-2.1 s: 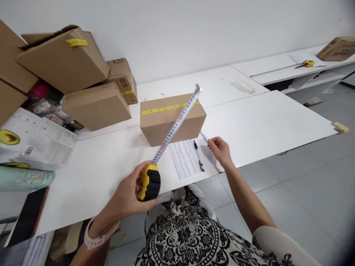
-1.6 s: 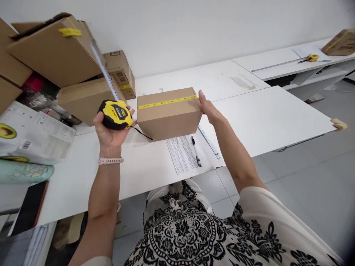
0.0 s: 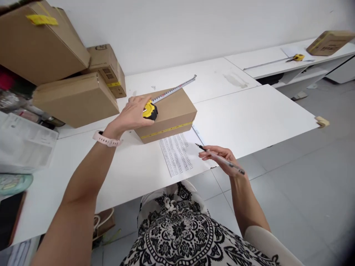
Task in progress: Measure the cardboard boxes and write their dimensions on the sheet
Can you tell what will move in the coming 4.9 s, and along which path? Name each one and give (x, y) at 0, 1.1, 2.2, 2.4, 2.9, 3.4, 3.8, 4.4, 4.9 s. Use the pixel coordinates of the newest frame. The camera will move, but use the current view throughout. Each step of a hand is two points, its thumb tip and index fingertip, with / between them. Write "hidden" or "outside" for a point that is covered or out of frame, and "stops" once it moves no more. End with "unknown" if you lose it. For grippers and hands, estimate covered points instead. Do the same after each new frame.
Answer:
black and clear pen: (220, 159) (207, 141) (205, 141) (206, 141) stops
left hand: (154, 114)/(150, 96) (191, 175)/(193, 157) stops
right hand: (210, 154)/(202, 148) (188, 144)/(194, 147) (189, 145)/(194, 147) (189, 145)/(194, 147) (189, 145)/(194, 147) (190, 144)/(195, 146) (189, 145)/(195, 146) (190, 142)/(193, 142) (190, 143)/(195, 146)

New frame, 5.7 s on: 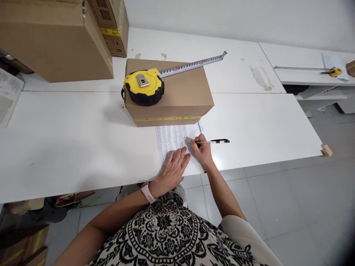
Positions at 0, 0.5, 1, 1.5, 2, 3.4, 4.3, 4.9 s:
yellow and black tape measure: (144, 87) (144, 87) (144, 87) (144, 87) (144, 87) (93, 70) (91, 74) (92, 75)
black and clear pen: (211, 141) (211, 142) (211, 142) (219, 147) (196, 152) stops
left hand: (183, 173)/(189, 155) (182, 172)/(189, 154) (182, 173)/(189, 155) (184, 174)/(190, 156) (155, 106)/(118, 64) (90, 51)/(91, 61) (78, 53)/(92, 65) (78, 53)/(90, 66)
right hand: (191, 141)/(195, 144) (192, 141)/(196, 144) (192, 140)/(196, 144) (198, 137)/(200, 141) (204, 141)/(198, 132) (209, 103)/(210, 87) (200, 101)/(197, 90) (200, 100)/(214, 77)

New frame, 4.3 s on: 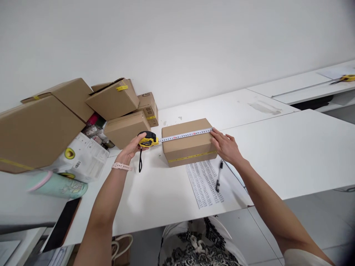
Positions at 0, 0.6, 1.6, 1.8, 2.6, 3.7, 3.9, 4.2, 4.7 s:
cardboard box with yellow tape stripe: (189, 143) (189, 143) (189, 143) (189, 143) (189, 143) (194, 139) (196, 135) (194, 135) (191, 137)
yellow and black tape measure: (148, 140) (148, 140) (156, 157) (186, 200) (210, 184) (158, 165) (154, 158) (155, 153) (159, 152)
left hand: (147, 133)/(149, 135) (147, 133)/(148, 136) (154, 155)/(156, 152) (186, 199)/(191, 185) (209, 177)/(212, 171) (160, 169)/(156, 149) (154, 163)/(153, 142) (156, 157)/(155, 138) (164, 154)/(157, 135)
right hand: (213, 139)/(209, 133) (213, 138)/(216, 123) (217, 117)/(221, 105) (199, 119)/(195, 112) (190, 122)/(184, 123) (221, 137)/(216, 129) (222, 125)/(218, 121) (218, 124)/(215, 125) (214, 124)/(215, 119)

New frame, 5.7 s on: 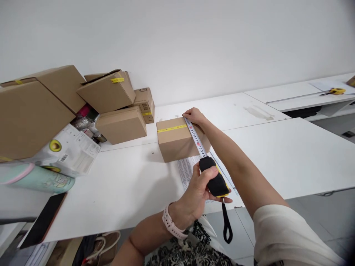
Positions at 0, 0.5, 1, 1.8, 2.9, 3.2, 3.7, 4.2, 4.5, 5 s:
yellow and black tape measure: (214, 177) (219, 180) (215, 184) (175, 122) (170, 126) stops
black and clear pen: hidden hidden hidden (212, 177) (232, 183) (227, 186) (228, 180) (225, 179) stops
left hand: (219, 167)/(214, 167) (226, 172)/(217, 168) (224, 179)/(207, 163) (180, 135)/(178, 111) (199, 209)/(208, 194) (205, 208)/(209, 194) stops

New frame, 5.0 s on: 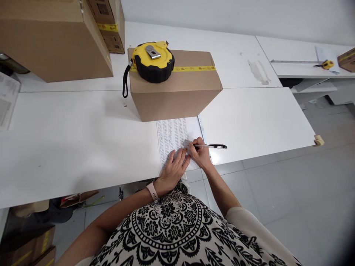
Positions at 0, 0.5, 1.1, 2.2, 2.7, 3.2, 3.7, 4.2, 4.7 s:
black and clear pen: (209, 146) (210, 145) (209, 145) (210, 144) (210, 145) (211, 144) (212, 143) (212, 143) (201, 149)
right hand: (189, 144)/(194, 147) (190, 143)/(195, 147) (190, 144)/(195, 147) (192, 143)/(195, 147) (192, 143)/(196, 147) (192, 142)/(196, 147) (193, 142)/(197, 146) (193, 142)/(197, 146) (200, 139)/(196, 134)

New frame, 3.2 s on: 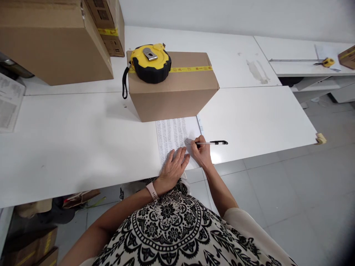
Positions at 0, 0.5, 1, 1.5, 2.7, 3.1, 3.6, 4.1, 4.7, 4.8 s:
cardboard box with yellow tape stripe: (172, 86) (172, 86) (172, 86) (172, 86) (172, 86) (172, 86) (177, 100) (177, 103) (187, 102) (186, 103)
yellow and black tape measure: (151, 63) (151, 63) (151, 63) (151, 63) (160, 128) (136, 127) (111, 92) (122, 97) (136, 91) (135, 93)
black and clear pen: (210, 143) (210, 142) (211, 142) (200, 148) (219, 173) stops
left hand: (182, 167)/(188, 155) (183, 166)/(188, 155) (183, 166)/(188, 155) (185, 164)/(187, 149) (164, 129)/(160, 112) (139, 135)/(125, 105) (93, 94)/(105, 69) (115, 95)/(121, 77) (133, 89)/(138, 74) (133, 90)/(137, 75)
right hand: (191, 141)/(195, 146) (192, 141)/(195, 145) (192, 141)/(196, 145) (199, 138)/(195, 133) (195, 120)/(187, 132) (210, 110)/(207, 104) (217, 93)/(220, 76) (212, 104)/(213, 90) (222, 107)/(212, 102) (222, 107)/(209, 103)

